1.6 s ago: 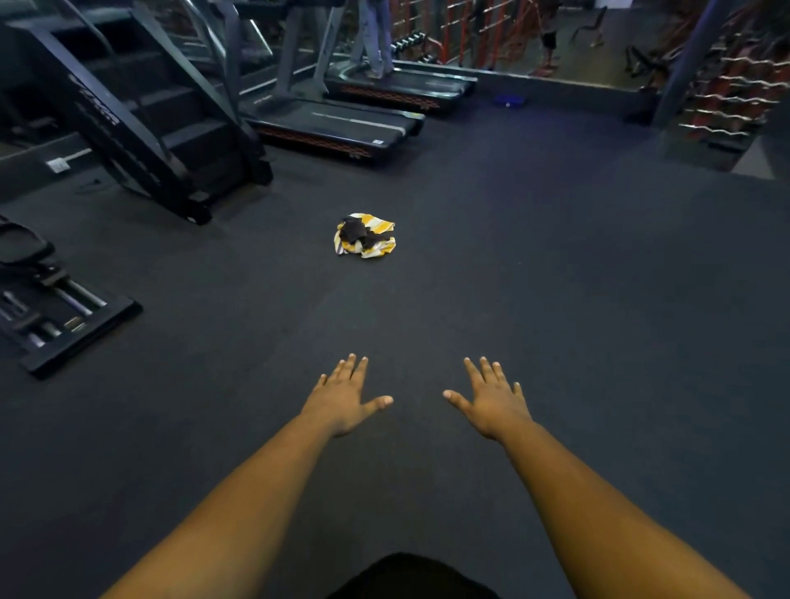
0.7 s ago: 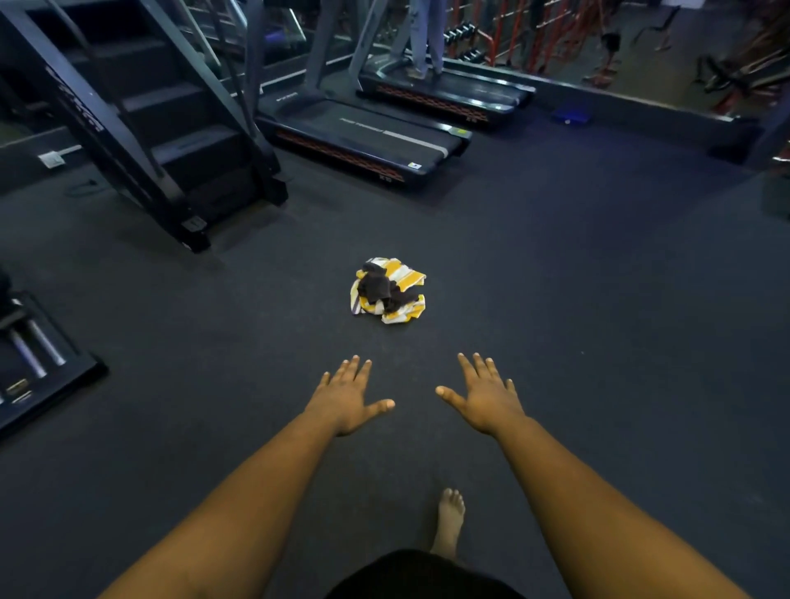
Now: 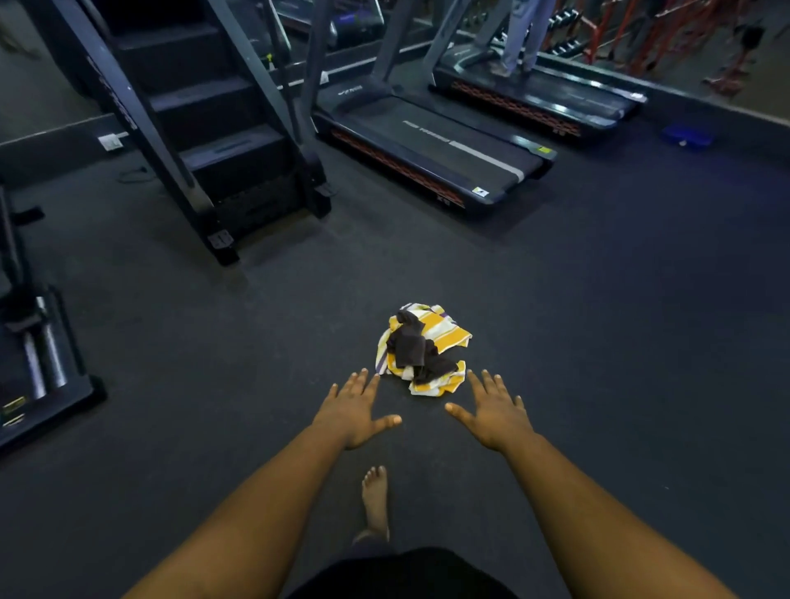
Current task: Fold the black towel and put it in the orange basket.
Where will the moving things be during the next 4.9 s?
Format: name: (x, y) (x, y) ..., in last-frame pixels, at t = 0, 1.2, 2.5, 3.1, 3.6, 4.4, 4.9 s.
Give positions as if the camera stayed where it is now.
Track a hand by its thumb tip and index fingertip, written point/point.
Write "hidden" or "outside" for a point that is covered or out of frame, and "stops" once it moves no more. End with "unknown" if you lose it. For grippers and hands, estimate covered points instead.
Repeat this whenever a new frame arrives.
black towel: (413, 350) (413, 350) (375, 328) (339, 521) outside hidden hidden
left hand: (398, 407)/(374, 363) (400, 362)/(388, 353) (360, 321)/(310, 354) outside outside unknown
right hand: (446, 396)/(469, 363) (416, 355)/(427, 361) (351, 316)/(346, 321) (249, 570)/(243, 580) outside unknown

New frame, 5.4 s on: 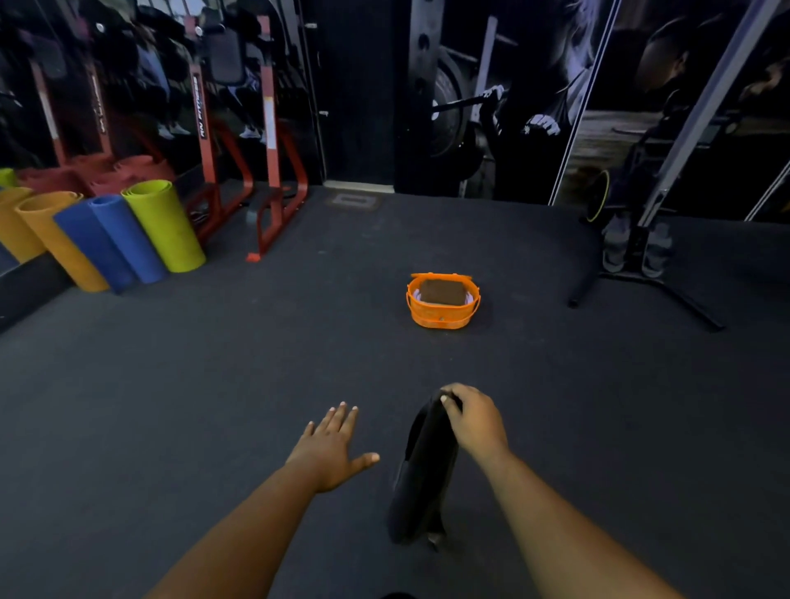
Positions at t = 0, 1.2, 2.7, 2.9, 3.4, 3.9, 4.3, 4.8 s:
black towel: (423, 472) (424, 238) (400, 199) (407, 204) (432, 198) stops
left hand: (378, 449)/(353, 398) (416, 232)/(414, 234) (414, 176)/(413, 173) (418, 178)/(417, 169) (420, 178)/(413, 174) (426, 166)/(423, 162) (430, 166)/(425, 159) (412, 168)/(410, 160)
right hand: (446, 394)/(440, 392) (435, 191)/(430, 191) (418, 177)/(416, 175) (423, 175)/(425, 173) (433, 173)/(432, 176) (433, 167)/(431, 168) (433, 164)/(436, 168) (454, 185)/(462, 187)

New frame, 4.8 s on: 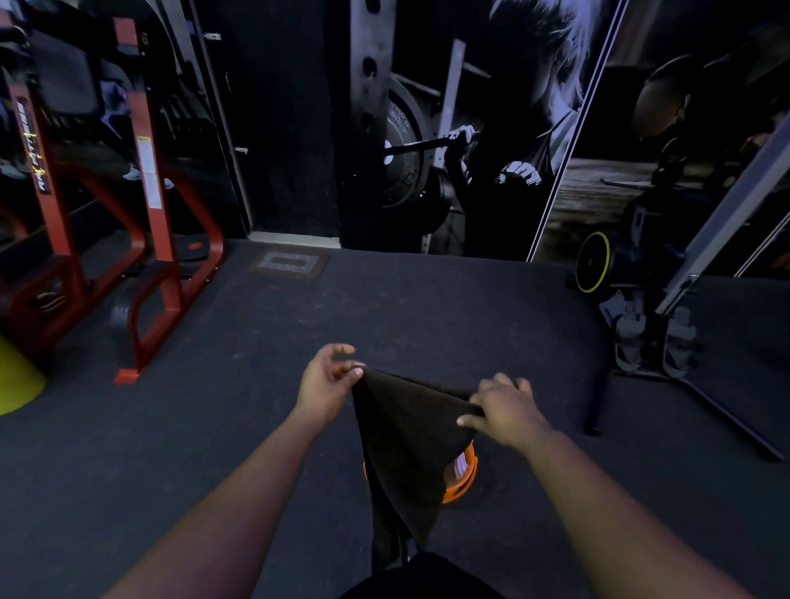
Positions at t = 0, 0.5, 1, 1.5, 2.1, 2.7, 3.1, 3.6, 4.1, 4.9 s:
black towel: (407, 451) (415, 411) (422, 399) (421, 435) (435, 418) (429, 426) (422, 415) (429, 423) (434, 409) (440, 363)
left hand: (361, 376)/(357, 357) (359, 333)/(348, 313) (388, 354)/(391, 345) (391, 360)/(396, 357) (390, 368)/(398, 360) (379, 349)/(351, 316) (378, 330)/(350, 322) (380, 355)/(364, 321) (387, 367)/(374, 320) (389, 278)/(396, 288)
right hand: (459, 414)/(473, 405) (483, 352)/(500, 343) (471, 339)/(469, 331) (477, 351)/(478, 351) (478, 381)/(472, 367) (501, 346)/(498, 366) (486, 355)/(495, 356) (502, 361)/(506, 348) (503, 382)/(504, 349) (482, 363)/(489, 342)

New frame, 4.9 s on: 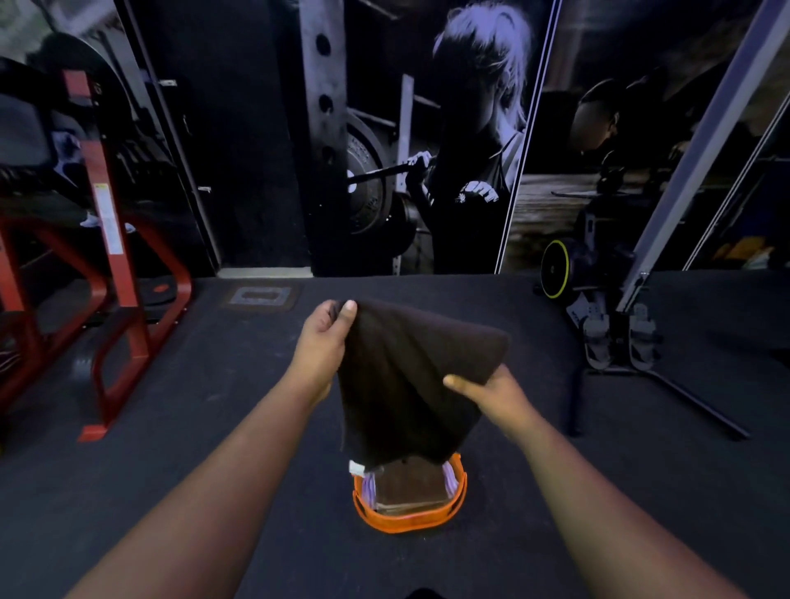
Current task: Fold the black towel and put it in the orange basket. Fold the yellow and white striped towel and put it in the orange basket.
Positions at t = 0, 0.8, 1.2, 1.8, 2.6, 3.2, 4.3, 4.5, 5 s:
black towel: (410, 380) (383, 460) (395, 461) (418, 439) (407, 465) (404, 479) (429, 445) (429, 445) hidden
left hand: (354, 304)/(361, 313) (331, 412)/(306, 399) (357, 489)/(358, 442) (383, 453)/(394, 435) (401, 495)/(394, 473) (404, 485)/(391, 468) (491, 516)/(512, 484) outside/(592, 594) unknown
right hand: (450, 376)/(455, 355) (443, 416)/(440, 402) (431, 486)/(434, 440) (452, 437)/(442, 427) (420, 492)/(424, 472) (411, 478)/(417, 462) (522, 539)/(561, 571) outside unknown

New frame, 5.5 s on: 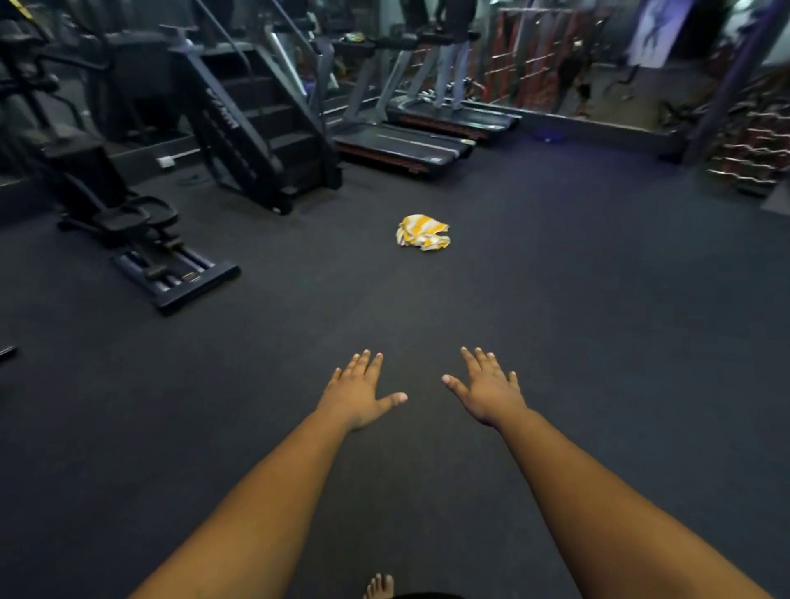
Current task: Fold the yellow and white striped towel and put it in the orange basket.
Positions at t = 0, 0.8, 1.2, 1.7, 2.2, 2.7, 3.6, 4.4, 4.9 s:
yellow and white striped towel: (423, 232) (423, 232) (423, 232) (423, 232) (423, 232) (423, 232) (419, 226) (425, 157) (431, 178)
left hand: (407, 388)/(379, 345) (466, 246)/(445, 230) (452, 214)/(435, 205) (438, 176)/(425, 171) (430, 164)/(418, 163) (417, 186)/(408, 188) (418, 231)/(408, 232) (421, 161)/(403, 167) (438, 166)/(424, 185)
right hand: (448, 369)/(470, 342) (492, 241)/(502, 234) (473, 209)/(483, 206) (455, 175)/(464, 174) (445, 164)/(451, 165) (432, 184)/(437, 188) (433, 233)/(435, 235) (416, 155)/(417, 158) (416, 163)/(411, 169)

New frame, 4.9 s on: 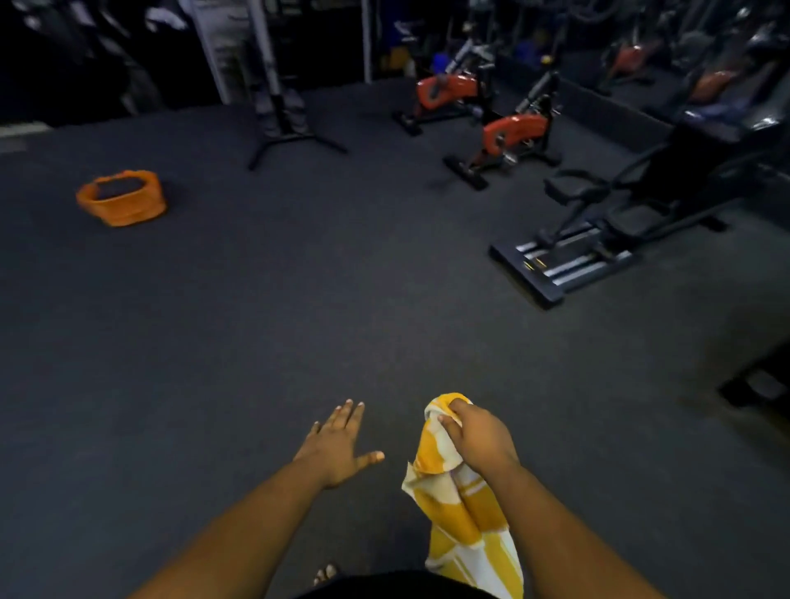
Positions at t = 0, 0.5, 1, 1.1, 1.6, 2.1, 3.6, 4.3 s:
yellow and white striped towel: (463, 506) (284, 371) (177, 290) (165, 287) (80, 230) (43, 175) (1, 73) outside
left hand: (386, 447)/(358, 396) (192, 374)/(161, 343) (89, 292)/(61, 288) (83, 284)/(50, 279) (6, 220)/outside outside outside outside
right hand: (441, 410)/(447, 408) (242, 306)/(257, 309) (135, 243)/(151, 247) (119, 235)/(134, 237) (47, 174)/(62, 179) (17, 119)/(32, 127) (35, 47)/(33, 46) (21, 50)/(42, 51)

